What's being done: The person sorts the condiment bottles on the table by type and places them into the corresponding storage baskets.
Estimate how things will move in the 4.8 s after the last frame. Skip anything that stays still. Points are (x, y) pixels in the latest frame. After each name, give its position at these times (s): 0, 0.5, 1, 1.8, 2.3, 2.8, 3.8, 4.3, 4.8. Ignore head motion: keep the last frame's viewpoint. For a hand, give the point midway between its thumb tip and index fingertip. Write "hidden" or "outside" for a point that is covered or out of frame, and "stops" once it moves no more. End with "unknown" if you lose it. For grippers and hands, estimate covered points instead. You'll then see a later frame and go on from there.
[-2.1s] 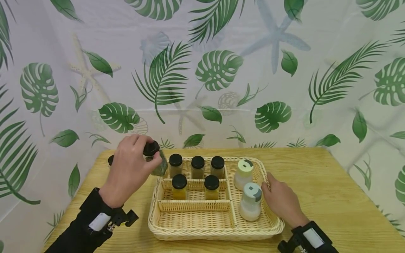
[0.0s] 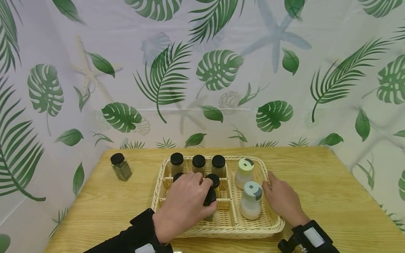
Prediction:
left hand: (217, 189) (219, 197) (220, 198) (220, 195) (218, 191) (191, 167) (147, 155) (137, 154) (136, 155)

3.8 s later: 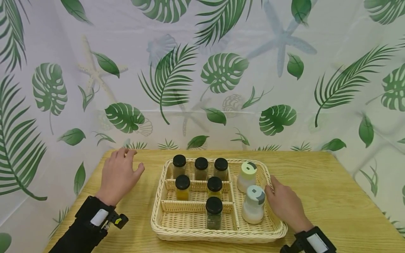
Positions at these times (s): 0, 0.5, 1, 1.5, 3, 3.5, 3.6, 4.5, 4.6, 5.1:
black-lidded glass jar of green herbs: (124, 167) (124, 167) (126, 163) (128, 168) (142, 170) (151, 175) (152, 176) (174, 195) (175, 196) (178, 204)
left hand: (150, 156) (140, 155) (138, 156) (138, 156) (152, 156) (160, 159) (162, 160) (183, 177) (185, 179) (189, 187)

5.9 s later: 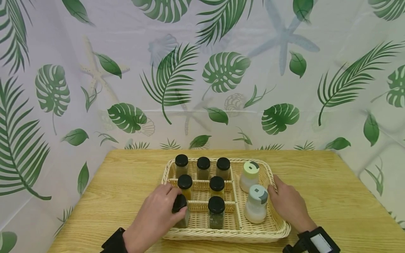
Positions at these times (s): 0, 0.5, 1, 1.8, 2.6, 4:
black-lidded glass jar of green herbs: (216, 213) (216, 213) (216, 213) (216, 213) (216, 207) (212, 180)
black-lidded glass jar of green herbs: (181, 212) (181, 211) (181, 211) (180, 211) (180, 204) (181, 179)
wicker basket with compartments: (221, 201) (221, 201) (221, 201) (221, 201) (220, 195) (217, 173)
left hand: (192, 195) (193, 194) (194, 194) (175, 179) (175, 178) (177, 161)
right hand: (272, 173) (271, 173) (272, 173) (272, 173) (269, 169) (261, 152)

